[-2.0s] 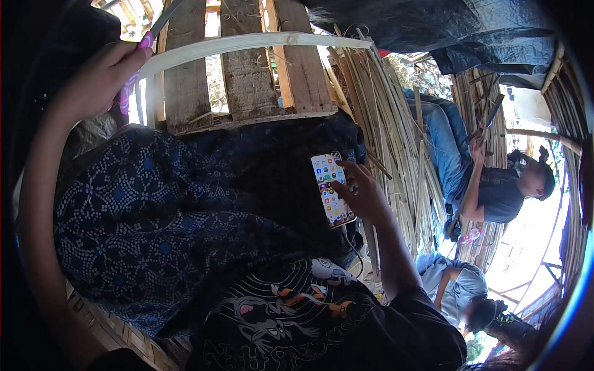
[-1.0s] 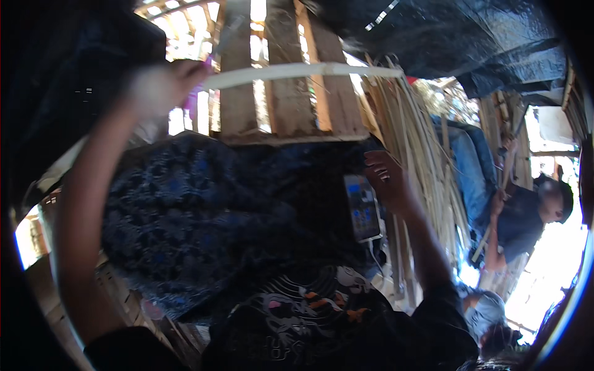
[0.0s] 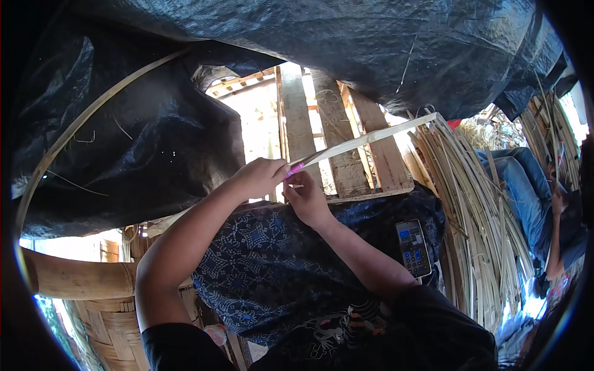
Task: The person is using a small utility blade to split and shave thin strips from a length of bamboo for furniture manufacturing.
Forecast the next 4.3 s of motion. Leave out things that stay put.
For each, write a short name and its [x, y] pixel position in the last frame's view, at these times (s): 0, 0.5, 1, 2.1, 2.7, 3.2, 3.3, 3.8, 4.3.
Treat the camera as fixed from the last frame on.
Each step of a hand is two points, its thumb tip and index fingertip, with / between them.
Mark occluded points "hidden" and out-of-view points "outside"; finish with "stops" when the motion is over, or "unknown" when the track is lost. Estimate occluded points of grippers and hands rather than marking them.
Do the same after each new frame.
long pale bamboo strip: [299, 165] [294, 165] [290, 161] [290, 157] [288, 157] [288, 154] [287, 155] stops
pink-handled knife: [301, 165] [305, 160] [310, 162] [325, 153] [324, 158] [330, 149] [335, 147] [331, 152] [334, 143]
left hand: [287, 168]/[281, 174] [286, 168]/[276, 174] [281, 162]/[269, 171] [279, 160]/[267, 168] [277, 161]/[265, 169] [277, 157]/[265, 167] [275, 158]/[264, 169] [272, 160]/[262, 170] [268, 161]/[261, 175]
right hand: [286, 186]/[288, 182] [304, 180]/[309, 177] [314, 175]/[320, 182] [326, 163]/[334, 174] [330, 162]/[338, 172] [332, 158]/[340, 167] [337, 157]/[343, 166] [336, 158]/[342, 167] [340, 149]/[344, 164]

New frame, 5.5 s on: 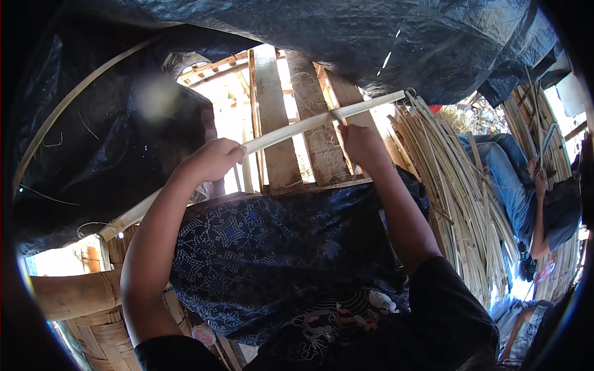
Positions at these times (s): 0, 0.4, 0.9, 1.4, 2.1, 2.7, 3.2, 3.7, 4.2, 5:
pink-handled knife: [339, 122] [323, 122] [305, 135] [308, 136] [306, 136] [317, 130] [317, 127] [319, 124] [323, 124] [316, 127]
left hand: [243, 149]/[235, 163] [249, 145]/[240, 150] [255, 147]/[243, 152] [256, 148]/[243, 154] [255, 147]/[241, 154] [254, 146]/[243, 153] [251, 143]/[240, 151] [252, 145]/[241, 152] [254, 144]/[240, 154] [248, 147]/[235, 151]
right hand: [342, 127]/[349, 139] [322, 133]/[333, 142] [307, 146]/[318, 150] [311, 151]/[319, 152] [317, 147]/[326, 151] [316, 140]/[328, 149] [319, 137]/[327, 141] [319, 133]/[329, 143] [321, 135]/[331, 139] [318, 130]/[331, 142]

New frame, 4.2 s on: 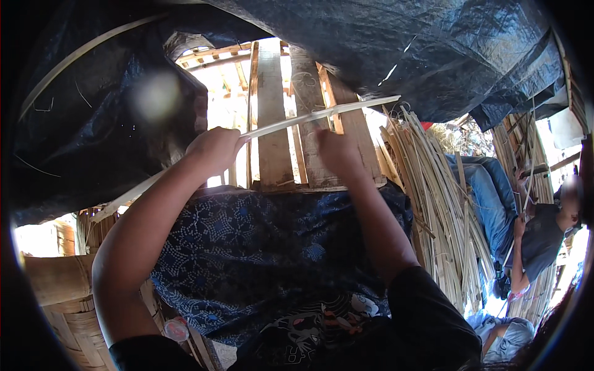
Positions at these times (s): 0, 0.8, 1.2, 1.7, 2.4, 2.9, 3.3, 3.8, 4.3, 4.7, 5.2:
long pale bamboo strip: [255, 134] [250, 131] [252, 130] [246, 129] [246, 129] [254, 131] [243, 131] [244, 132] [257, 125] [263, 121] [262, 123]
pink-handled knife: [318, 126] [311, 129] [333, 124] [326, 125] [317, 118] [372, 125] [402, 207] [386, 233] [416, 297] [458, 280] [525, 237]
smartphone: [380, 243] [380, 243] [380, 243] [380, 243] [380, 243] [380, 243] [380, 243] [376, 240] [406, 306] hidden hidden
left hand: [248, 138]/[231, 146] [241, 140]/[227, 143] [231, 139]/[226, 136] [231, 138]/[222, 138] [236, 139]/[223, 143] [241, 136]/[229, 140] [230, 135]/[219, 144] [235, 135]/[219, 145] [247, 126]/[233, 133] [252, 126]/[246, 127] [248, 128]/[244, 126]
right hand: [315, 137]/[324, 142] [313, 132]/[323, 145] [329, 127]/[337, 139] [332, 126]/[339, 139] [322, 124]/[331, 137] [371, 127]/[377, 136] [392, 225]/[404, 218] [375, 256]/[390, 240] [400, 318]/[414, 308] [414, 314]/[419, 314] [514, 246]/[519, 250]

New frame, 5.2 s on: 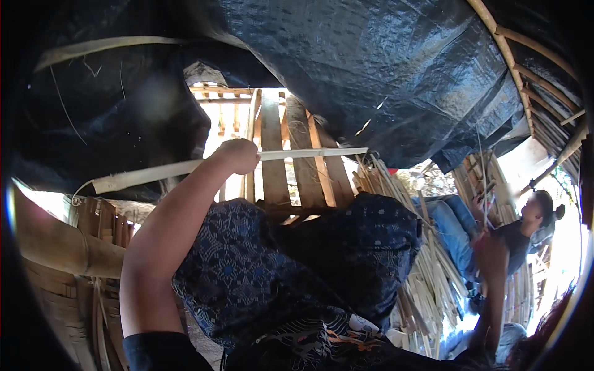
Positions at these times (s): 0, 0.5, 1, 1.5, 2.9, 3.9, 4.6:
long pale bamboo strip: [265, 156] [249, 172] [269, 167] [252, 170] [248, 163] [255, 172] [265, 170]
pink-handled knife: [483, 234] [328, 150] [336, 159] [332, 159] [342, 162] [308, 166] [321, 165]
left hand: [254, 158]/[248, 157] [235, 182]/[227, 177] [257, 168]/[244, 153] [243, 167]/[229, 158] [282, 159]/[275, 164] [239, 181]/[235, 179] [248, 177]/[244, 174]
right hand: [475, 242]/[480, 246] [330, 152]/[338, 156] [343, 163]/[345, 163] [340, 165]/[341, 164] [345, 148]/[335, 154] [314, 169]/[320, 175] [317, 170]/[322, 177]

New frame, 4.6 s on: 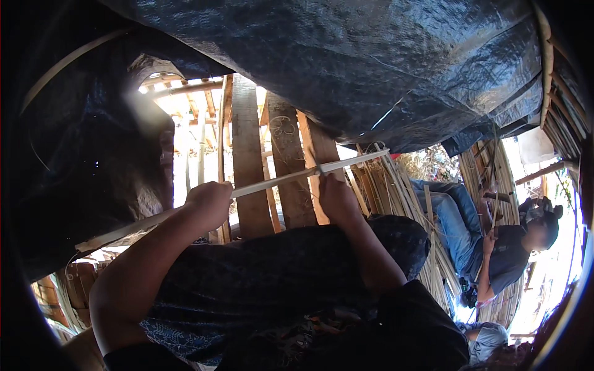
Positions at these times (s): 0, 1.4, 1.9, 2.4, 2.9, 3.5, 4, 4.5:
long pale bamboo strip: [249, 189] [230, 170] stops
pink-handled knife: [321, 173] [352, 166] [332, 170] [353, 167] [354, 170] [354, 170] [353, 169] [365, 165]
left hand: [228, 203]/[222, 197] [189, 185]/[180, 181] [193, 191]/[183, 187] [197, 192]/[188, 183] [196, 191]/[189, 180] [193, 193]/[186, 185] stops
right hand: [315, 183]/[322, 189] [354, 167]/[357, 170] [337, 172]/[340, 176] [358, 171]/[358, 177] [364, 169]/[362, 178] [363, 173]/[364, 179] [360, 173]/[362, 174] [362, 171]/[361, 170]

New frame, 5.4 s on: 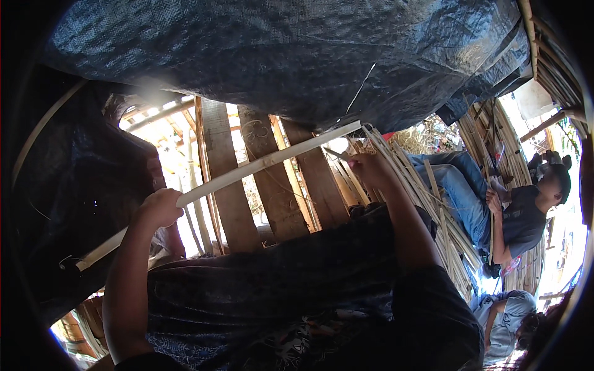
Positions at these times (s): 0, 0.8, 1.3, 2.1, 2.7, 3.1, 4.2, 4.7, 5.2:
pink-handled knife: [346, 160] [348, 149] [345, 159] [351, 153] [355, 151] [361, 148] [353, 153] [343, 159] [339, 158]

